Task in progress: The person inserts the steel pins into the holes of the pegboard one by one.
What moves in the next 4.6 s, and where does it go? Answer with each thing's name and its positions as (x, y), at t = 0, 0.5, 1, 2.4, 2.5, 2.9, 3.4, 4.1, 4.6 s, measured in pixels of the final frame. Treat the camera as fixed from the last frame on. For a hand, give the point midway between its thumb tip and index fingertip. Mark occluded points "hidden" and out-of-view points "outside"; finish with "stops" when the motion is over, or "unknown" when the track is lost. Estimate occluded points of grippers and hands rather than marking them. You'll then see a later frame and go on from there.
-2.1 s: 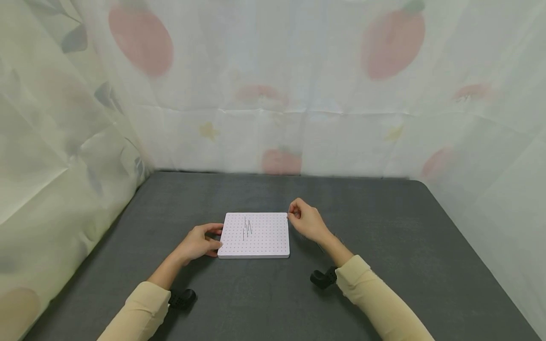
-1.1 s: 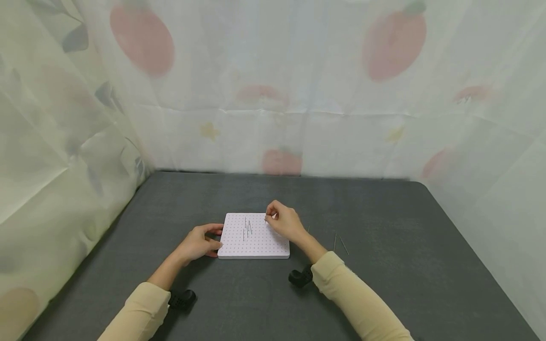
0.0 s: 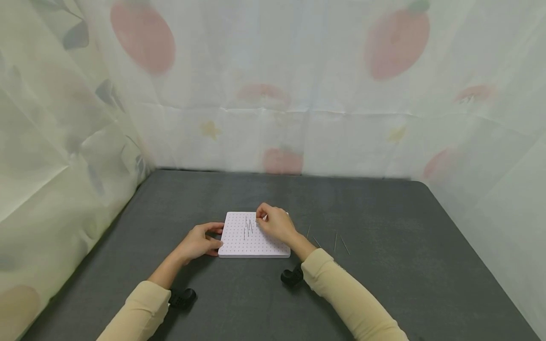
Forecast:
right hand: (252, 219) (252, 221) (256, 219) (292, 221) (297, 221) (314, 220) (329, 227) (338, 238) (338, 243)

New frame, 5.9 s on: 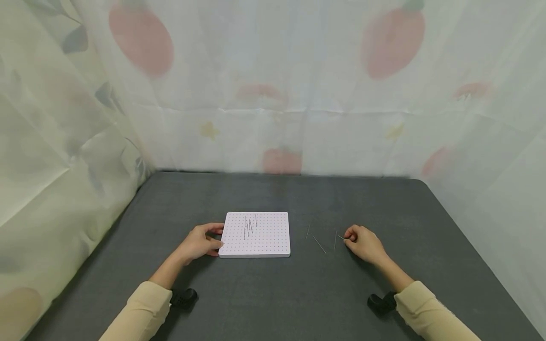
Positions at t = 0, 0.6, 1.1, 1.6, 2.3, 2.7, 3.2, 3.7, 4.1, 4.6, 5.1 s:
thin steel pin: (342, 237) (343, 238) (343, 237) (340, 232) (327, 226) (315, 225) (304, 226) (292, 224) (282, 225) (269, 225) (262, 225)
right hand: (341, 241) (341, 242) (342, 241) (337, 232) (323, 225) (311, 224) (300, 222) (288, 220) (278, 221) (266, 221) (258, 222)

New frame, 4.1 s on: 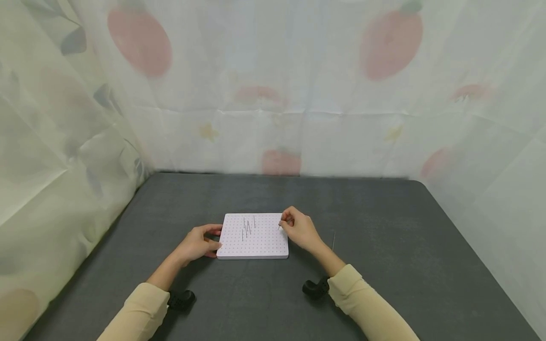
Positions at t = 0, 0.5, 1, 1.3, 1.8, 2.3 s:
thin steel pin: (280, 226) (267, 226) (260, 226) (258, 226) stops
right hand: (276, 222) (264, 222) (256, 223) (254, 223) (250, 223) (249, 226)

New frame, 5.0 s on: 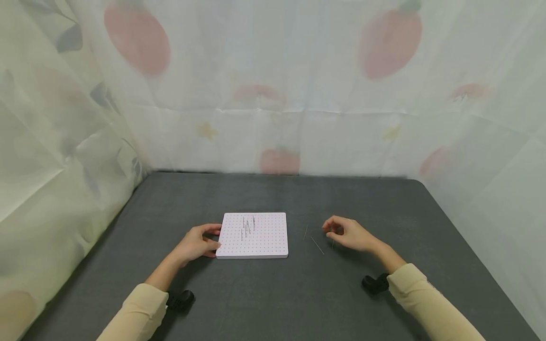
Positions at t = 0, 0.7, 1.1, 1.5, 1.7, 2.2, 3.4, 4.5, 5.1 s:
thin steel pin: (333, 241) (333, 241) (333, 241) (333, 240) (334, 240) (334, 241) (333, 240) (322, 230) (306, 226)
right hand: (320, 234) (325, 242) (327, 243) (328, 243) (328, 243) (329, 244) (329, 241) (316, 228) (300, 224)

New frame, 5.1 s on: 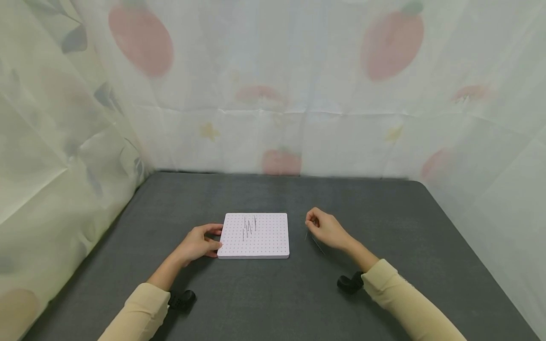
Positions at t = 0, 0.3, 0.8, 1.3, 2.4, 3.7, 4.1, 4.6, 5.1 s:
thin steel pin: (307, 226) (300, 227) (289, 225) (277, 227) (259, 229) stops
right hand: (301, 224) (295, 224) (285, 223) (273, 223) (254, 226) (251, 227) (251, 226) (262, 222) (279, 220)

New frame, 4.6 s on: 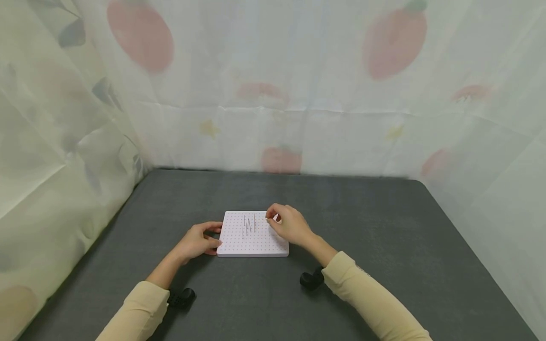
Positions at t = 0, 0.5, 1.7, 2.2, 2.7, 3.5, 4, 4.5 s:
right hand: (262, 220) (280, 219) (309, 237) (310, 242) stops

